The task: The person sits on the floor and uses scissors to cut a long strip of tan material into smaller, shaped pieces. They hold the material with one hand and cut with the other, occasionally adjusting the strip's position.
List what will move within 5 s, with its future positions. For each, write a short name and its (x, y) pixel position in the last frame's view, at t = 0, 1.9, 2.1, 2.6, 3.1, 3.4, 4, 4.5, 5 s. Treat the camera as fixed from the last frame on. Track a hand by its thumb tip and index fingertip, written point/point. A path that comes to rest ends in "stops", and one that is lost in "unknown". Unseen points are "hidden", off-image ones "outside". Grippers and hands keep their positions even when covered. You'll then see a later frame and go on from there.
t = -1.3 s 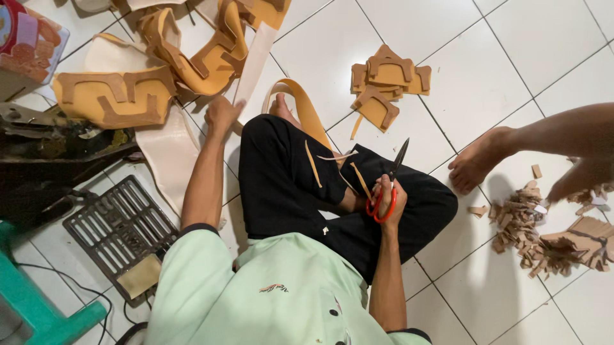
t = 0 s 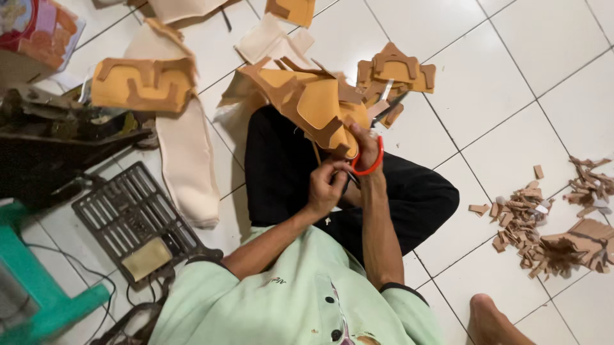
red-handled scissors: (370, 134) hidden (456, 302) (444, 256) (388, 259) (372, 243) (375, 233) (376, 233) (391, 232)
long tan strip with brown shapes: (307, 103) (486, 256) (462, 244) (457, 244) (463, 209) (460, 207) (457, 208) (454, 211) (450, 218)
left hand: (346, 167)/(350, 164) (379, 196)/(387, 194) (374, 188)/(376, 187) (409, 196)/(412, 187) (379, 188)/(380, 178) (377, 190)/(380, 181) (370, 199)/(372, 190) (362, 181)/(365, 179) (374, 185)/(377, 177)

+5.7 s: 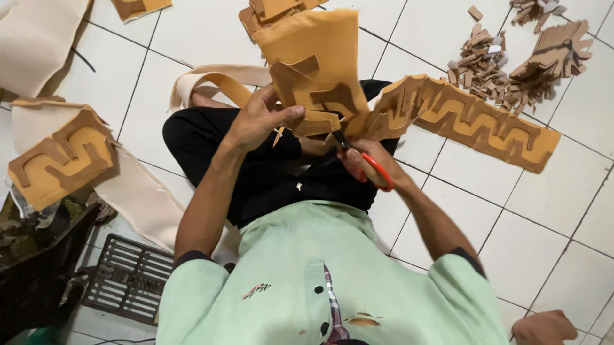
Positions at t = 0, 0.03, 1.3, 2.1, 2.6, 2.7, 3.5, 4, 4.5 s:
red-handled scissors: (351, 150) (348, 150) (314, 152) (312, 115) (285, 153) (272, 156) (280, 152) (286, 153) (296, 145)
tan and brown U-shaped piece: hidden hidden (271, 101) (260, 150) (183, 112) (178, 114) (204, 119) (212, 125) (211, 121)
left hand: (302, 109)/(303, 88) (303, 109)/(304, 88) (261, 109)/(259, 90) (255, 123)/(262, 103) (191, 106)/(184, 94) (183, 107)/(177, 94) (224, 111)/(215, 100) (238, 118)/(229, 105) (244, 123)/(242, 114)
right hand: (348, 152)/(340, 157) (345, 151)/(336, 155) (309, 150)/(309, 166) (287, 132)/(299, 119) (277, 153)/(273, 153) (277, 151)/(265, 162) (271, 157)/(271, 154) (277, 159)/(281, 161) (287, 152)/(293, 159)

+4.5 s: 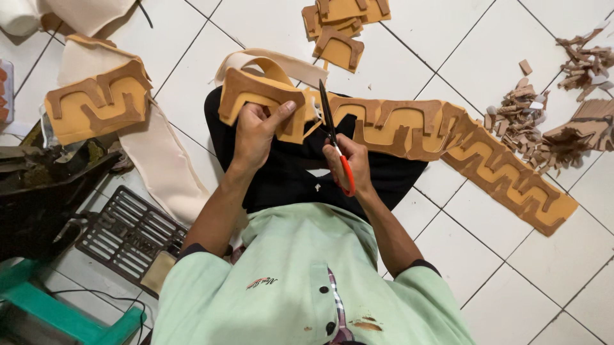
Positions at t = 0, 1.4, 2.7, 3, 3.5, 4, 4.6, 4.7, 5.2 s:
red-handled scissors: (335, 142) (340, 154) (345, 164) (348, 155) (353, 160) (376, 157) (393, 187) (391, 191) (367, 184)
tan and brown U-shaped piece: (261, 96) (273, 89) (317, 122) (321, 128) (310, 137) (332, 59) (340, 37) stops
left hand: (293, 106)/(292, 98) (301, 111)/(300, 102) (321, 115)/(325, 102) (320, 106)/(322, 92) (322, 119)/(327, 100) (321, 51)/(312, 34) (393, 132)/(399, 127) (403, 127)/(401, 118) (361, 126)/(358, 114)
right hand: (325, 146)/(326, 155) (332, 156)/(331, 160) (339, 161)/(334, 173) (340, 154)/(334, 162) (349, 159)/(342, 167) (380, 156)/(362, 166) (393, 184)/(377, 189) (389, 187)/(375, 193) (364, 178)/(353, 179)

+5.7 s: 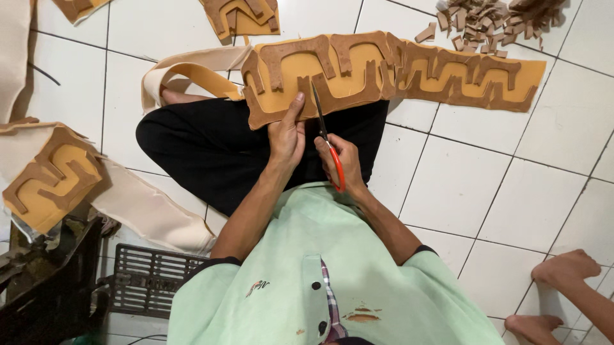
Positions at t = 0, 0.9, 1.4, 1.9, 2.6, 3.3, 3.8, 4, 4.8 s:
red-handled scissors: (326, 140) (331, 128) (335, 119) (318, 123) (316, 145) (294, 137) (295, 119) (307, 106) (283, 125)
long tan strip with brown shapes: (391, 67) (370, 89) (370, 91) (360, 87) (350, 85) (345, 85) (351, 85) (366, 93) (366, 93)
tan and brown U-shaped piece: hidden hidden hidden hidden (276, 112) (282, 119) (254, 150) (235, 91) (200, 93)
left hand: (299, 100)/(296, 89) (275, 98)/(272, 74) (272, 108)/(274, 80) (262, 102)/(254, 64) (237, 92)/(232, 64) (247, 112)/(238, 78) (227, 124)/(224, 88) (205, 101)/(204, 88) (228, 91)/(225, 76)
right hand: (318, 137)/(319, 152) (328, 131)/(324, 142) (337, 126)/(339, 138) (318, 125)/(312, 136) (299, 146)/(299, 145) (283, 142)/(292, 153) (293, 126)/(305, 138) (299, 111)/(307, 125) (277, 131)/(277, 136)

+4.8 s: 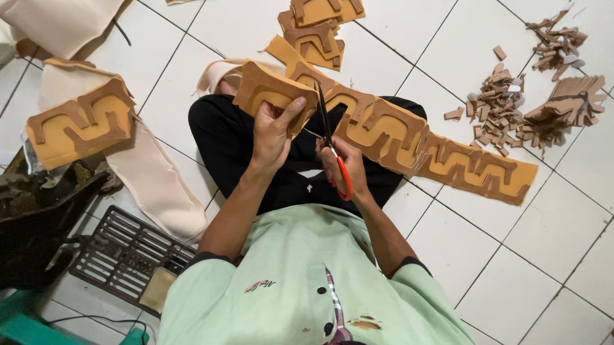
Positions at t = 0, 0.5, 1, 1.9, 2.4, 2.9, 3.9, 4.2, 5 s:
red-handled scissors: (330, 146) (338, 152) (335, 157) (338, 152) (344, 155) (363, 163) (321, 178) (318, 172) (323, 161)
long tan strip with brown shapes: (408, 142) (408, 142) (408, 142) (408, 142) (408, 142) (408, 142) (399, 147) (394, 150) (407, 168)
tan and brown U-shaped piece: (273, 94) (284, 84) (293, 102) (314, 130) (299, 138) (310, 43) stops
left hand: (299, 101)/(299, 88) (305, 121)/(302, 94) (306, 113)/(307, 104) (311, 114)/(314, 100) (311, 120)/(314, 103) (311, 33)/(307, 40) (306, 105)/(301, 94) (308, 120)/(302, 110) (286, 107)/(280, 101)
right hand: (325, 149)/(319, 154) (338, 157)/(328, 161) (332, 160)/(325, 167) (332, 152)/(324, 159) (340, 156)/(337, 169) (365, 159)/(352, 171) (314, 180)/(310, 183) (313, 170)/(305, 170) (315, 160)/(311, 170)

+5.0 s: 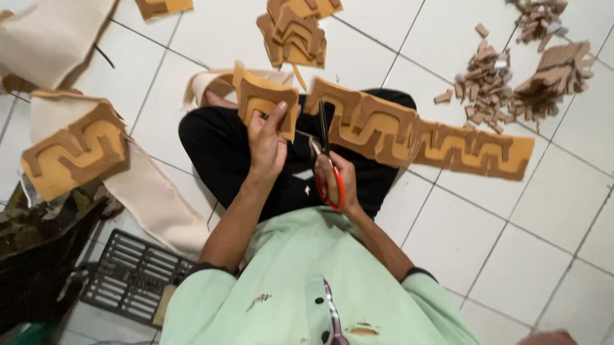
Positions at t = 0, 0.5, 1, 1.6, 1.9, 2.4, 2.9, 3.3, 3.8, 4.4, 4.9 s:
red-handled scissors: (326, 155) (320, 141) (329, 163) (331, 156) (328, 159) (336, 159) (334, 162) (334, 167) (355, 155) (371, 157) (367, 162)
tan and brown U-shaped piece: (266, 99) (263, 96) (274, 112) (298, 121) (295, 128) (300, 144) (288, 156) (289, 163) (304, 141) (270, 14) (270, 14)
left hand: (284, 107)/(276, 102) (289, 110)/(282, 97) (292, 134)/(291, 115) (308, 128)/(308, 127) (292, 111)/(292, 98) (298, 121)/(302, 109) (303, 137)/(299, 128) (305, 148)/(302, 138) (312, 116)/(311, 108) (307, 89)/(309, 61) (259, 95)/(248, 69)
right hand: (318, 155)/(316, 166) (318, 147)/(313, 158) (326, 165)/(319, 171) (326, 160)/(322, 170) (324, 165)/(319, 166) (329, 162)/(324, 168) (329, 170)/(325, 168) (330, 176)/(327, 175) (355, 152)/(346, 165) (368, 155)/(359, 165) (361, 156)/(353, 165)

